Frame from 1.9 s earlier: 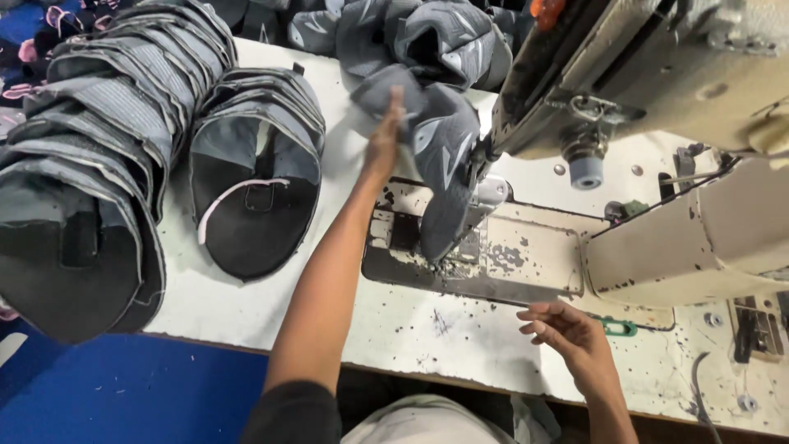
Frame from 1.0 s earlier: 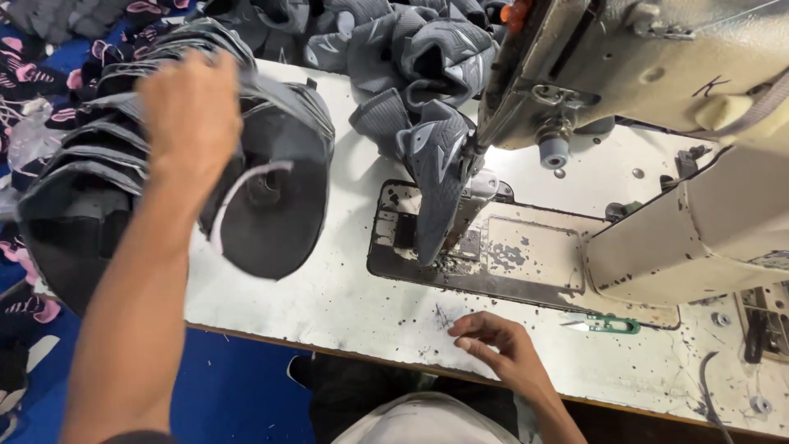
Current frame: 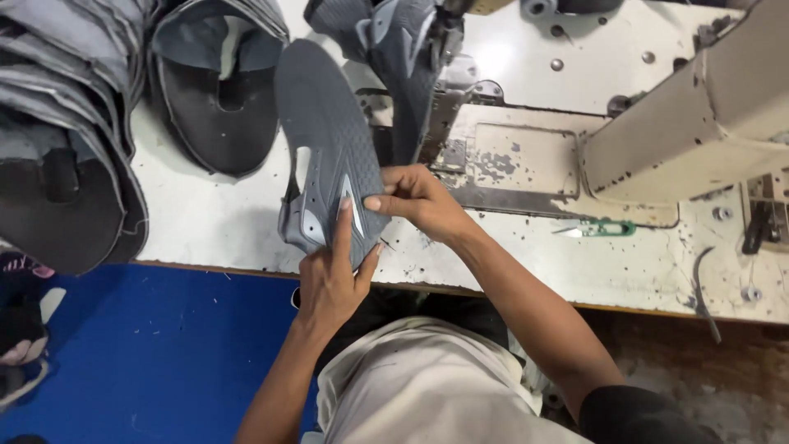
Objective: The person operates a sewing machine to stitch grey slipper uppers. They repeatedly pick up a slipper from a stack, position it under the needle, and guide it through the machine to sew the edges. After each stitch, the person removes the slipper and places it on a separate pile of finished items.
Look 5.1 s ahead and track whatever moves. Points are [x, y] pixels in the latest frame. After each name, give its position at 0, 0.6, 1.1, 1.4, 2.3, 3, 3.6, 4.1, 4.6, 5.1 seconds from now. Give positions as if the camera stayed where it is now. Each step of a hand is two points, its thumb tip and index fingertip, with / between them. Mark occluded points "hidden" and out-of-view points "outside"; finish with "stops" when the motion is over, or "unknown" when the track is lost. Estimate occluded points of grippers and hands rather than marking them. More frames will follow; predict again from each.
grey shoe upper: [327, 160] [397, 134] [400, 122] [405, 134] [384, 116] [386, 90] [391, 55] [398, 47] [433, 36] [427, 51]
grey shoe upper: [219, 86] [219, 86] [219, 86] [219, 86] [219, 86] [219, 86] [219, 86] [219, 86] [219, 86] [237, 85]
grey shoe upper: [404, 62] [404, 62] [404, 62] [404, 62] [404, 62] [404, 62] [404, 62] [404, 62] [352, 14] [355, 22]
metal sewing machine lever: hidden outside outside outside outside outside outside [785, 154] hidden hidden
left hand: [379, 247]/[344, 199] [470, 196]/[443, 137] [450, 174]/[432, 119] [434, 165]/[423, 112] [399, 41]/[396, 19] [390, 113]/[356, 57] [399, 43]/outside [415, 26]/outside [390, 17]/outside [205, 23]/[200, 1]
right hand: [372, 204]/[383, 203] [448, 125]/[448, 123] [441, 106]/[444, 105] [441, 106]/[443, 101] [406, 175]/[412, 196] [419, 137]/[415, 144] [602, 128]/[627, 115] [778, 161]/outside [523, 231]/[523, 210] [496, 268]/[501, 259]

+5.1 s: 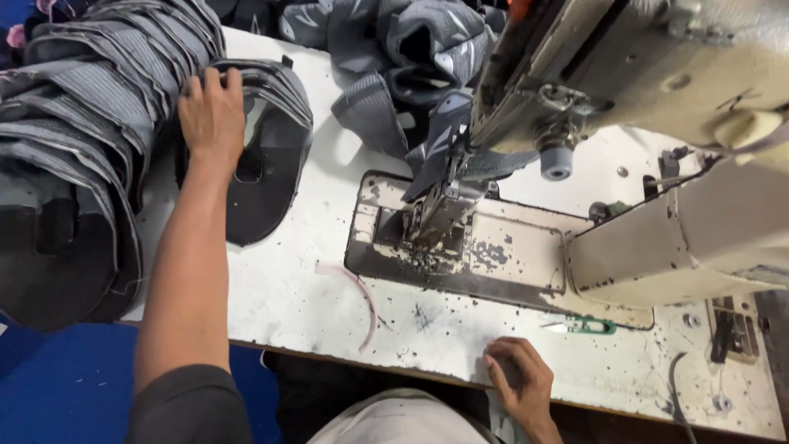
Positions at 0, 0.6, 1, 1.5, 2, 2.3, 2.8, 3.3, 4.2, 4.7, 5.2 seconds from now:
grey shoe upper: [438, 142] [438, 142] [438, 142] [438, 142] [438, 142] [438, 142] [438, 142] [438, 142] [438, 142] [438, 142] [520, 186]
grey shoe upper: [253, 160] [345, 270] [358, 238] [386, 222] [422, 219] [431, 226] [409, 240] [406, 204] [414, 165] [423, 164] [431, 152]
metal sewing machine lever: hidden hidden hidden hidden hidden outside outside outside [781, 288] [760, 296] hidden
left hand: [227, 97]/[227, 78] [314, 312]/[302, 318] [364, 334]/[310, 285] [440, 294]/[424, 249] [462, 274]/[445, 225] [441, 252]/[431, 210] [421, 192]/[431, 168] [411, 134]/[408, 135] [415, 161]/[378, 111] [433, 145]/[408, 97] [423, 126]/[382, 87]
right hand: [489, 359]/[494, 350] [406, 282]/[379, 255] [381, 311]/[369, 279] [435, 254]/[425, 240] [456, 231]/[460, 218] [453, 223]/[460, 210] [408, 294]/[404, 293] [419, 254]/[432, 275] [735, 254]/[778, 247] [746, 308]/[766, 287] [453, 219]/[461, 193]

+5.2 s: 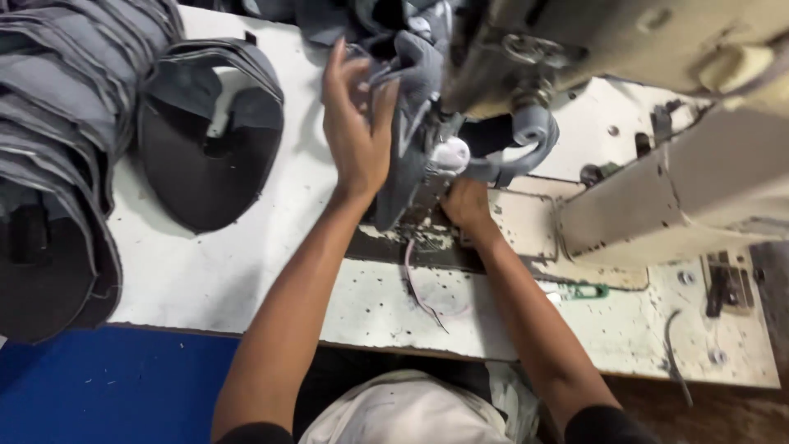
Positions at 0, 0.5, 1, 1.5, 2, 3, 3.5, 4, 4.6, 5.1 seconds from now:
grey shoe upper: [505, 154] outside outside outside outside hidden hidden hidden hidden hidden
grey shoe upper: [407, 123] [508, 139] stops
grey shoe upper: [210, 142] [210, 142] [210, 142] [210, 142] [210, 142] [175, 152] [328, 223] [390, 209] [403, 212] [382, 222]
grey shoe upper: [400, 104] [400, 104] [400, 104] outside [335, 52] stops
left hand: [394, 95]/[346, 52] [332, 115]/[300, 94] [335, 110]/[309, 94] [334, 123]/[307, 106] [327, 121]/[302, 102] [135, 224]/[111, 209] [369, 326]/[323, 274] [457, 275]/[429, 215] [425, 251]/[414, 199] [402, 180]/[408, 141]
right hand: [438, 194]/[445, 165] [402, 106]/[403, 83] [451, 137]/[451, 121] [463, 158]/[460, 148] [429, 134]/[426, 131] [343, 281]/[301, 247] [368, 302]/[354, 276] [444, 214]/[444, 199] [431, 201]/[436, 185] [389, 293]/[385, 286]

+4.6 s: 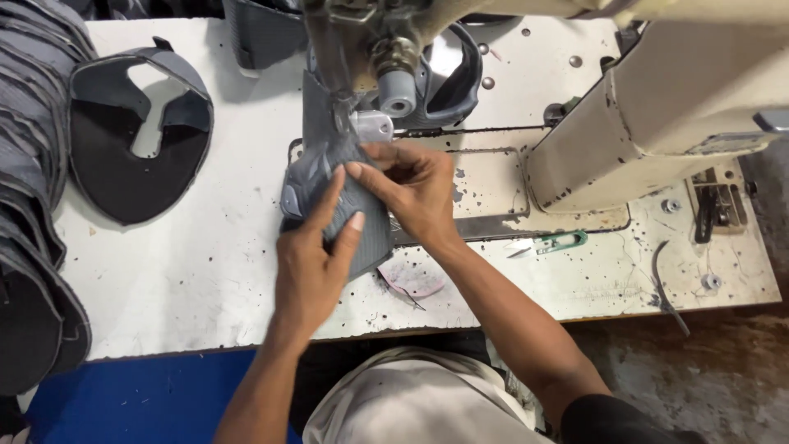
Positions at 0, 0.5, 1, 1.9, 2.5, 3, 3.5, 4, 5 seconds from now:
grey shoe upper: [339, 185] [326, 199] [310, 169] [312, 113] [309, 111] [295, 109] stops
grey shoe upper: [141, 136] [141, 136] [141, 136] [141, 136] [141, 136] [151, 137] [165, 198] [205, 278] [345, 212]
metal sewing machine lever: [772, 120] [772, 120] [772, 120] [725, 141] [706, 149] hidden hidden hidden hidden
left hand: [358, 219]/[338, 169] [327, 152]/[327, 112] [301, 82]/[304, 58] [303, 102]/[274, 72] [325, 66]/[294, 35] [223, 166]/[183, 156] [83, 159]/[68, 119] [278, 345]/[196, 356] [432, 256]/[401, 205]
right hand: [359, 168]/[363, 151] [346, 266]/[343, 260] [333, 233]/[353, 246] [503, 153]/[523, 129] [719, 155]/[727, 138] [477, 278]/[468, 259] [367, 309]/[353, 305] [261, 288]/[237, 252] [402, 188]/[394, 178]

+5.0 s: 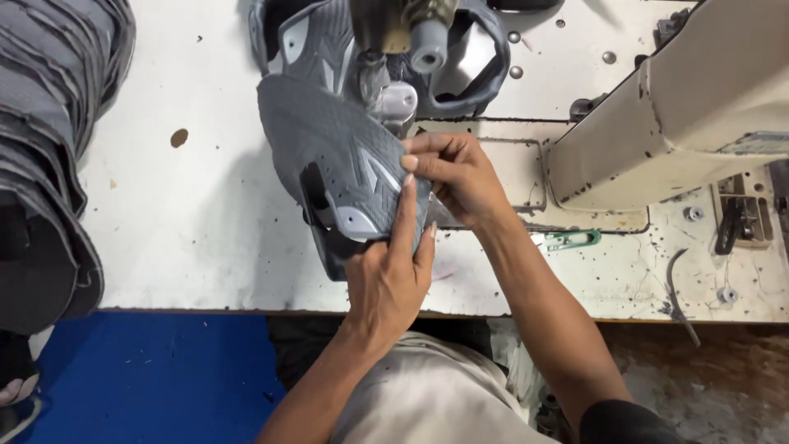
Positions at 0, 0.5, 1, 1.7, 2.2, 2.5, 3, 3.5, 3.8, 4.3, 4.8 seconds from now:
grey shoe upper: [469, 68] [469, 68] [469, 68] [469, 68] [469, 68] [469, 68] [469, 68] [469, 68] [469, 68] [451, 73] hidden
grey shoe upper: [314, 43] [314, 43] [314, 43] [314, 43] [314, 43] [314, 43] [314, 43] [314, 43] [314, 43] [314, 43] outside
grey shoe upper: [345, 173] [342, 149] [333, 148] [324, 159] [324, 139] [326, 142] [341, 106] [333, 104] [334, 100] [374, 104] [374, 104]
metal sewing machine lever: hidden hidden outside outside outside outside outside [788, 177] [737, 165] hidden hidden
left hand: [433, 232]/[405, 176] [423, 216]/[398, 161] [364, 190]/[347, 136] [325, 103]/[336, 73] [285, 73]/[296, 58] [322, 166]/[285, 117] [332, 103]/[303, 66] [330, 38]/[301, 15] [333, 38]/[303, 14] [297, 118]/[263, 78] [291, 23]/outside
right hand: [409, 160]/[401, 149] [401, 146]/[398, 131] [373, 132]/[373, 111] [347, 204]/[343, 203] [349, 173]/[363, 200] [359, 164]/[365, 173] [380, 146]/[381, 142] [774, 152]/outside [704, 177]/[742, 148] [428, 101]/[444, 52] outside

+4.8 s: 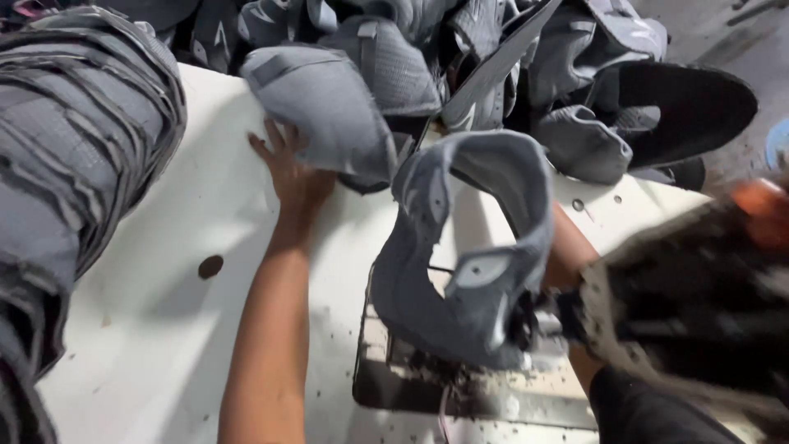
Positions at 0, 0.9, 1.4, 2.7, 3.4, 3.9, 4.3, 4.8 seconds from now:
grey shoe upper: [327, 111] [357, 232] [357, 232] [389, 208] [350, 236] stops
grey shoe upper: outside outside outside outside [66, 376] [94, 364] outside outside
long stack of grey shoe uppers: [68, 185] [68, 185] [68, 185] [68, 185] [18, 259] outside stops
left hand: [344, 147]/[305, 113] [349, 96]/[309, 87] [359, 110]/[329, 55] [397, 225]/[347, 168] [160, 259]/[17, 266] outside outside outside
right hand: [454, 127]/[462, 101] [592, 219]/[585, 172] [480, 142]/[479, 138] [505, 232]/[520, 205] [487, 225]/[501, 202] [490, 214]/[517, 193] outside outside

